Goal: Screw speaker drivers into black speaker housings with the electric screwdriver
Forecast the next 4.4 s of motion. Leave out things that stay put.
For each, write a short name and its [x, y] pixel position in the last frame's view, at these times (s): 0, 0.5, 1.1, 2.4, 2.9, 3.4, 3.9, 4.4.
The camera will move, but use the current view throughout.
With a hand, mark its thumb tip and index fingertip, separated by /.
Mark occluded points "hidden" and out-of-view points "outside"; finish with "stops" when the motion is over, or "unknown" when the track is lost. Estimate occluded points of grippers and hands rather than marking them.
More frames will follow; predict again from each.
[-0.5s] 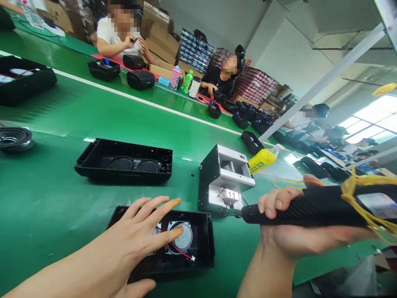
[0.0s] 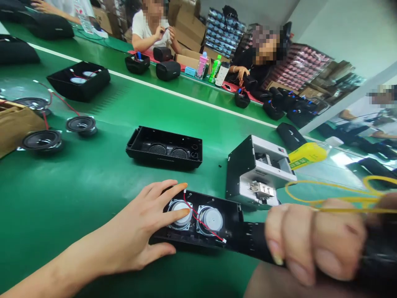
black electric screwdriver with yellow bands: [335, 247] [272, 220] [265, 235] outside outside hidden hidden [215, 202]
black speaker housing: [195, 222] [189, 219] [187, 219] hidden hidden hidden [187, 217] [183, 216]
right hand: [367, 226]/[314, 187] [313, 266]/[251, 190] [260, 233]/[221, 208] outside outside/[353, 159] unknown

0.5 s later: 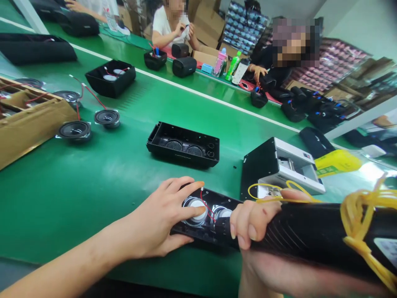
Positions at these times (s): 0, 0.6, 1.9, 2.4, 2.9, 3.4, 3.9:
black electric screwdriver with yellow bands: [323, 232] [315, 247] outside outside hidden hidden [260, 206]

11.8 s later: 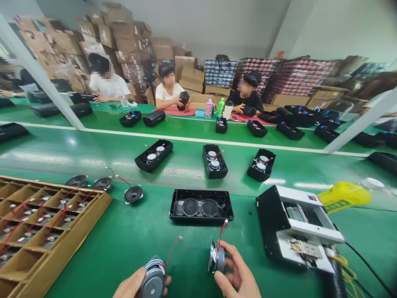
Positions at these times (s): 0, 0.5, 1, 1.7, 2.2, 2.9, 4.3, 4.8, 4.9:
round speaker driver with red wire: hidden [152, 288] [168, 248] [190, 203] [191, 206] [192, 204] [193, 200] stops
round speaker driver with red wire: [217, 258] [224, 263] [224, 201] [212, 207] [211, 210] [210, 212] [212, 216] [210, 214] [230, 277]
right hand: [218, 266]/[217, 244] [228, 269]/[223, 247] [227, 208]/[227, 192] [214, 212]/[211, 197] [209, 212]/[209, 201] [207, 212]/[208, 200] [212, 213]/[209, 200] [213, 214]/[210, 199] [222, 207]/[218, 194]

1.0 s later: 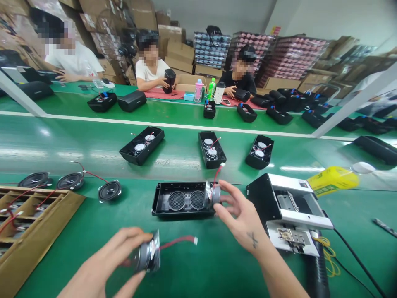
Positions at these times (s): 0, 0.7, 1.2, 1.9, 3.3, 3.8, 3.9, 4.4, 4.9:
black speaker housing: [185, 200] [187, 201] [188, 201] [188, 201] [187, 200] [186, 199] [188, 196] [184, 204] [205, 269]
round speaker driver with red wire: [148, 252] [175, 198] [177, 200] [179, 197] [178, 193] [178, 194] [179, 192] [177, 206] [195, 271]
round speaker driver with red wire: [213, 195] [201, 199] [200, 202] [199, 203] [201, 207] [199, 205] [220, 272] stops
left hand: [139, 263]/[150, 240] [170, 203]/[178, 191] [172, 205]/[177, 200] [176, 200]/[179, 201] [179, 196]/[182, 198] [174, 202]/[178, 197] [174, 209]/[179, 191] [176, 211]/[187, 184] [189, 280]/[209, 243]
right hand: [215, 204]/[216, 185] [202, 206]/[199, 190] [197, 206]/[198, 193] [195, 205]/[196, 193] [201, 206]/[197, 193] [201, 207]/[198, 191] [210, 200]/[206, 187] [317, 271]/[307, 258] [309, 255]/[317, 258]

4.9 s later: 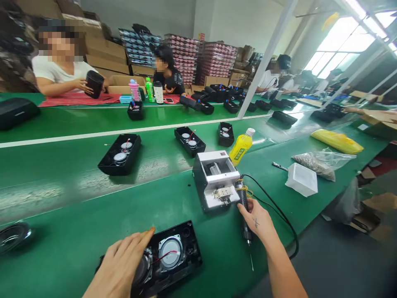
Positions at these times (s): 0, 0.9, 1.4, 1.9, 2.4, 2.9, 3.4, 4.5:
black electric screwdriver with yellow bands: [244, 211] [306, 202] [279, 193] [270, 177] [270, 187] [236, 223] [195, 222] [190, 216]
black speaker housing: [155, 260] [155, 265] [152, 269] [155, 265] [153, 267] [156, 266] stops
round speaker driver with red wire: [141, 267] hidden hidden [151, 261] stops
left hand: [142, 280]/[153, 234] [163, 263]/[175, 242] [167, 261]/[176, 240] [165, 287]/[172, 250] [158, 274]/[177, 249] [159, 279]/[177, 250] [164, 281]/[178, 250] [164, 280]/[177, 250]
right hand: [238, 203]/[244, 203] [330, 191]/[285, 180] [309, 181]/[279, 163] [279, 177]/[249, 163] [290, 191]/[249, 163] [293, 182]/[228, 184] [211, 197]/[189, 211] [198, 209]/[181, 217]

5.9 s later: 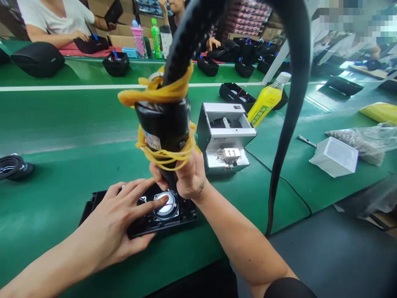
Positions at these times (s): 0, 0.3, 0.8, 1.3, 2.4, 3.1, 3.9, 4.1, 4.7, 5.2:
black electric screwdriver with yellow bands: [165, 137] [172, 130] [371, 68] [345, 77] hidden [207, 130] [186, 153] [167, 151] [144, 129] [148, 131]
black speaker housing: [141, 212] [138, 214] [149, 210] [150, 208] [156, 212] [151, 213] [154, 211] [154, 211] [161, 209] [163, 208]
left hand: [148, 222]/[167, 202] [145, 222]/[168, 202] [161, 217]/[178, 204] [154, 219]/[176, 208] [147, 228]/[170, 208] [160, 202]/[166, 203] [167, 203]/[160, 205] [167, 216]/[158, 195] [166, 244]/[168, 202] [166, 237]/[168, 201]
right hand: [182, 150]/[162, 167] [190, 133]/[174, 163] outside/[305, 76] [392, 77]/[286, 81] unknown

